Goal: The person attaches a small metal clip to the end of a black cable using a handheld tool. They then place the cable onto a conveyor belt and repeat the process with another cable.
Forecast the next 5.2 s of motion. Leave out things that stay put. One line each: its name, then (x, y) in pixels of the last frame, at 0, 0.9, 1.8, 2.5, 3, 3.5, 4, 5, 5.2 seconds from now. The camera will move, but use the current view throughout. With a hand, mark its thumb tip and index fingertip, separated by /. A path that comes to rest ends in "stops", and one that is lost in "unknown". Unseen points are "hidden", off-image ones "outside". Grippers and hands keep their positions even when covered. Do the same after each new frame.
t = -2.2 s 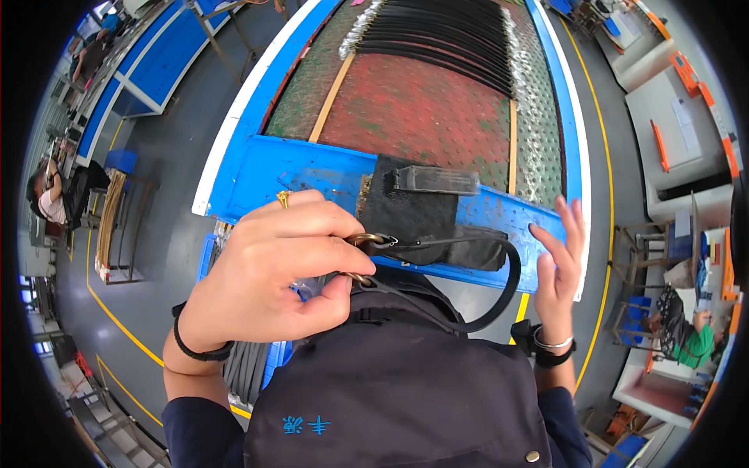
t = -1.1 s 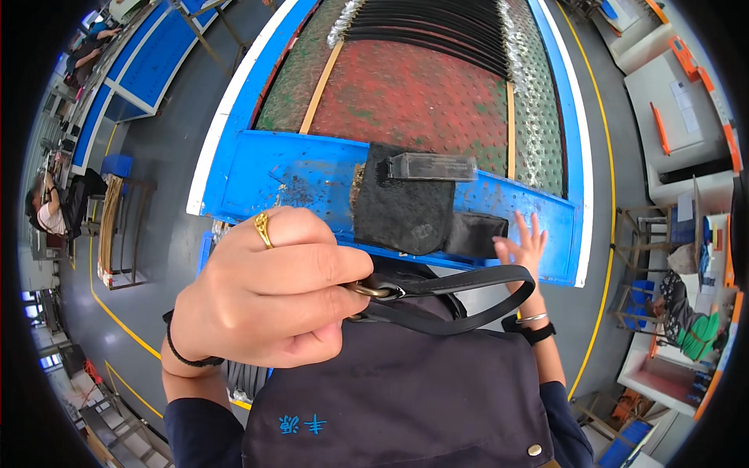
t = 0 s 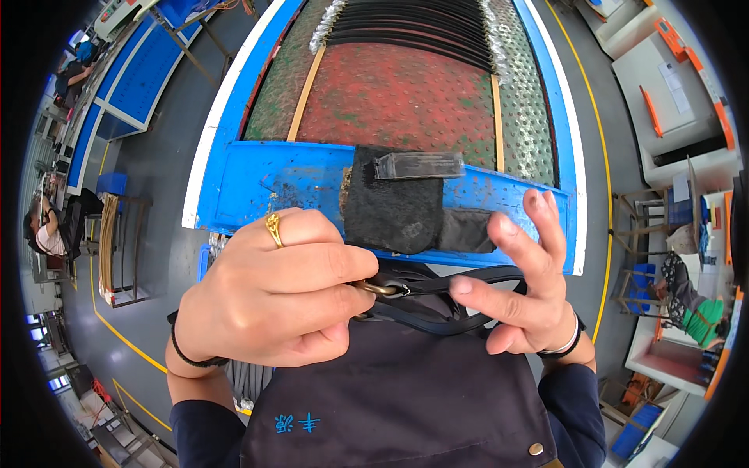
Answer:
black strap with brass clasps: (442, 284) (439, 274) (447, 293) (424, 248) (299, 146) (237, 148) (347, 161) (363, 174) (354, 176)
clear plastic roller applicator: (419, 165) (419, 165) (419, 165) (419, 165) (419, 165) (424, 173) (485, 229) (405, 273) (426, 276)
left hand: (324, 299)/(356, 303) (300, 310)/(331, 300) (328, 324)/(345, 319) (298, 293)/(316, 277) (240, 226)/(245, 226) (240, 270)/(235, 252) (295, 271)/(304, 255) (309, 282)/(316, 270) (305, 286)/(312, 270)
right hand: (487, 360)/(446, 284) (472, 249)/(478, 228) (459, 356)/(441, 311) (547, 216)/(536, 191) (477, 203)/(486, 181) (454, 187)/(461, 157) (612, 242)/(597, 148) (581, 290)/(592, 165) (577, 291)/(601, 181)

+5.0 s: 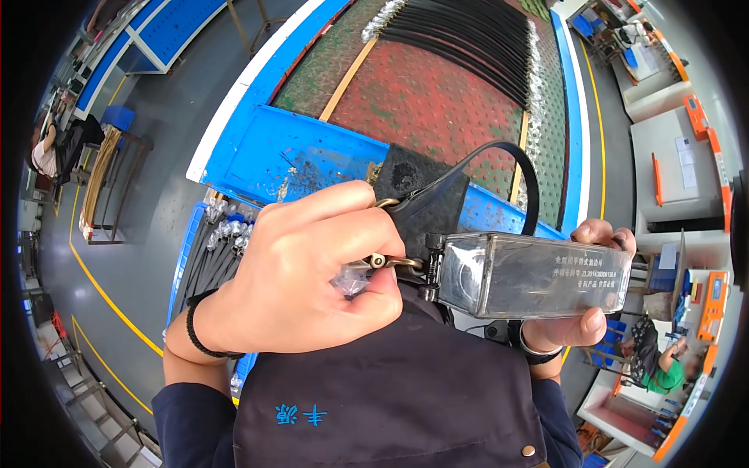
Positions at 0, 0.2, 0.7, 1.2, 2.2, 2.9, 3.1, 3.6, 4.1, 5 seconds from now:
black strap with brass clasps: (445, 178) (437, 177) (468, 184) (455, 178) (386, 121) (368, 127) (489, 199) (516, 215) (511, 209) (468, 175)
clear plastic roller applicator: (529, 276) (540, 280) (548, 283) (561, 278) (463, 191) (453, 187) stops
left hand: (359, 270)/(375, 258) (354, 272)/(372, 257) (354, 286)/(386, 269) (347, 285)/(375, 263) (292, 171)/(291, 171) (363, 233)/(359, 221) (392, 255)/(401, 242) (407, 272)/(425, 265) (403, 262)/(420, 251) (380, 277)/(386, 269)
right hand: (598, 318)/(616, 221) (590, 320)/(621, 236) (605, 304)/(610, 204) (620, 299)/(617, 216) (486, 206)/(500, 181) (458, 261)/(460, 257) (495, 286)/(494, 258) (451, 332)/(449, 302) (489, 346)/(491, 293) (484, 336)/(478, 298)

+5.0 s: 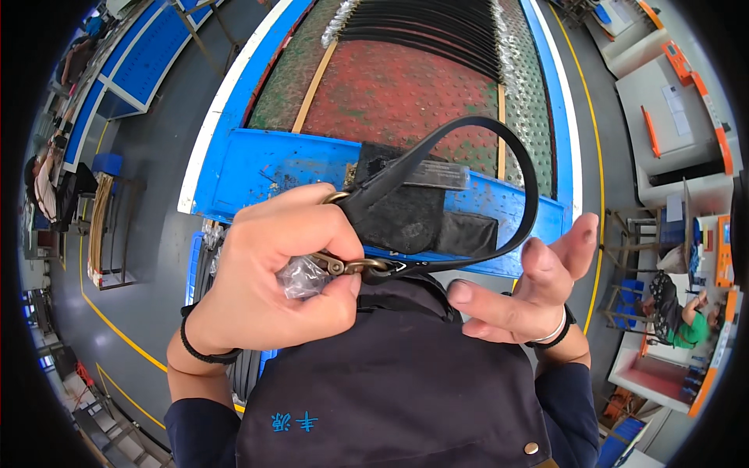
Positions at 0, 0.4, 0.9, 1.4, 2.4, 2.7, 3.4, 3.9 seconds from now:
black strap with brass clasps: (410, 161) (404, 174) (396, 161) (416, 181) (427, 191) (427, 192) (405, 177) (382, 143)
left hand: (338, 280)/(338, 272) (334, 292)/(334, 282) (323, 289)/(331, 264) (336, 299)/(348, 283) (338, 306)/(350, 291) (331, 308)/(346, 291) (324, 306)/(330, 283) (329, 237)/(316, 238)
right hand: (462, 327)/(446, 289) (516, 371)/(473, 336) (473, 255)/(475, 239) (532, 283)/(519, 260) (471, 336)/(435, 282) (472, 318)/(438, 263) (468, 256)/(473, 237) (480, 245)/(484, 227)

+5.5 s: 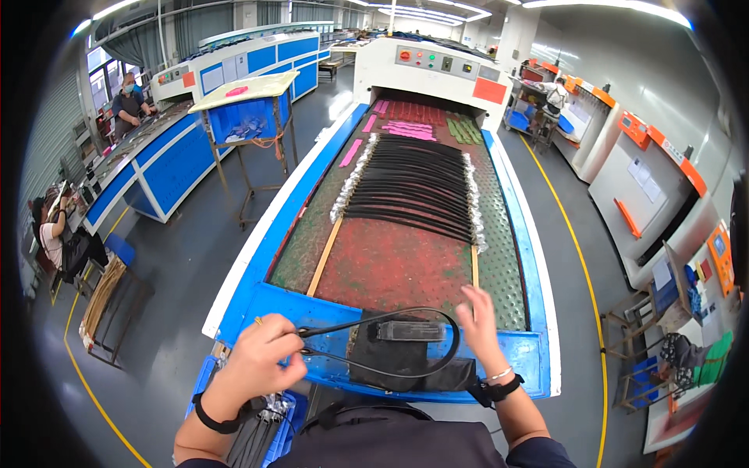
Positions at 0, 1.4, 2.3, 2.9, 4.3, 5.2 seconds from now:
black strap with brass clasps: (374, 321) (399, 411) (395, 406) (382, 405) (397, 398) (355, 300)
clear plastic roller applicator: (411, 331) (389, 361) (367, 361) (367, 357) (420, 353) (392, 335)
left hand: (294, 353)/(293, 351) (328, 399)/(322, 396) (326, 399)/(319, 396) (337, 406)/(327, 397) (327, 401)/(327, 392) (311, 366)/(308, 360)
right hand: (454, 316)/(460, 294) (493, 362)/(494, 299) (491, 376)/(510, 304) (495, 360)/(499, 297) (523, 352)/(518, 296) (437, 347)/(447, 331)

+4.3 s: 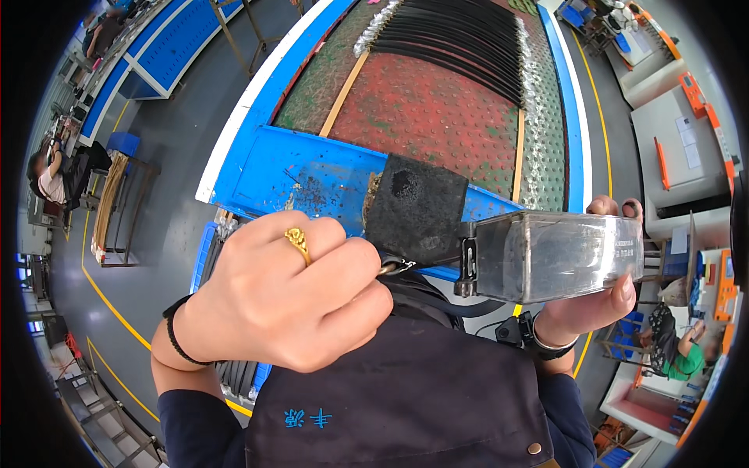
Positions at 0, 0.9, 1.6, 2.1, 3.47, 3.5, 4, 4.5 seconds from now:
black strap with brass clasps: (451, 309) (400, 128) (405, 126) (478, 201) (476, 233) (470, 233) (440, 227) (456, 263)
clear plastic roller applicator: (552, 255) (442, 193) stops
left hand: (336, 301)/(337, 291) (315, 236)/(310, 228) (331, 228)/(319, 230) (372, 279)/(369, 281) (361, 289)/(364, 291) (356, 288)/(359, 289) (320, 272)/(328, 267) (346, 295)/(349, 295)
right hand: (631, 281)/(622, 192) (475, 218)/(489, 201) (499, 262)/(500, 264) (437, 350)/(437, 293) (618, 262)/(605, 199) (612, 248)/(605, 194) (529, 245)/(529, 238) (460, 318)/(444, 273)

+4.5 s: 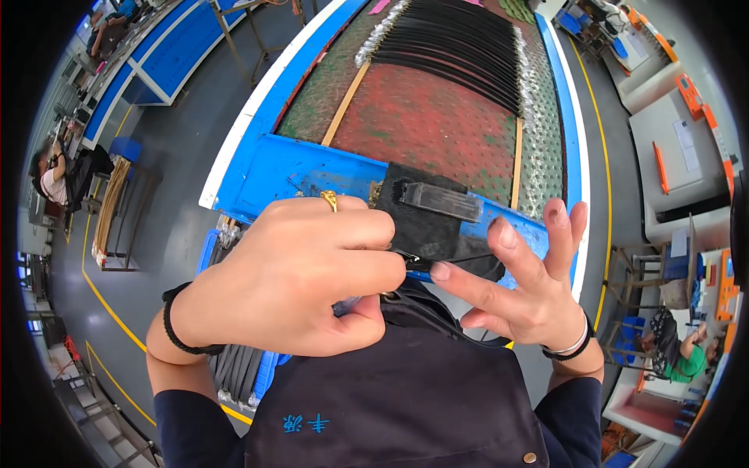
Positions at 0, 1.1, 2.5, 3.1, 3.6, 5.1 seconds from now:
black strap with brass clasps: (451, 261) (465, 269) (441, 282) (462, 274) (458, 279) (360, 126)
left hand: (347, 294)/(350, 291) (351, 310)/(349, 306) (363, 307)/(355, 303) (354, 303)/(363, 297) (362, 311)/(365, 303) (305, 234)/(307, 216)
right hand: (457, 317)/(440, 273) (575, 260)/(556, 223) (482, 336)/(454, 266) (507, 370)/(468, 310) (506, 358)/(474, 305) (474, 265)/(481, 250)

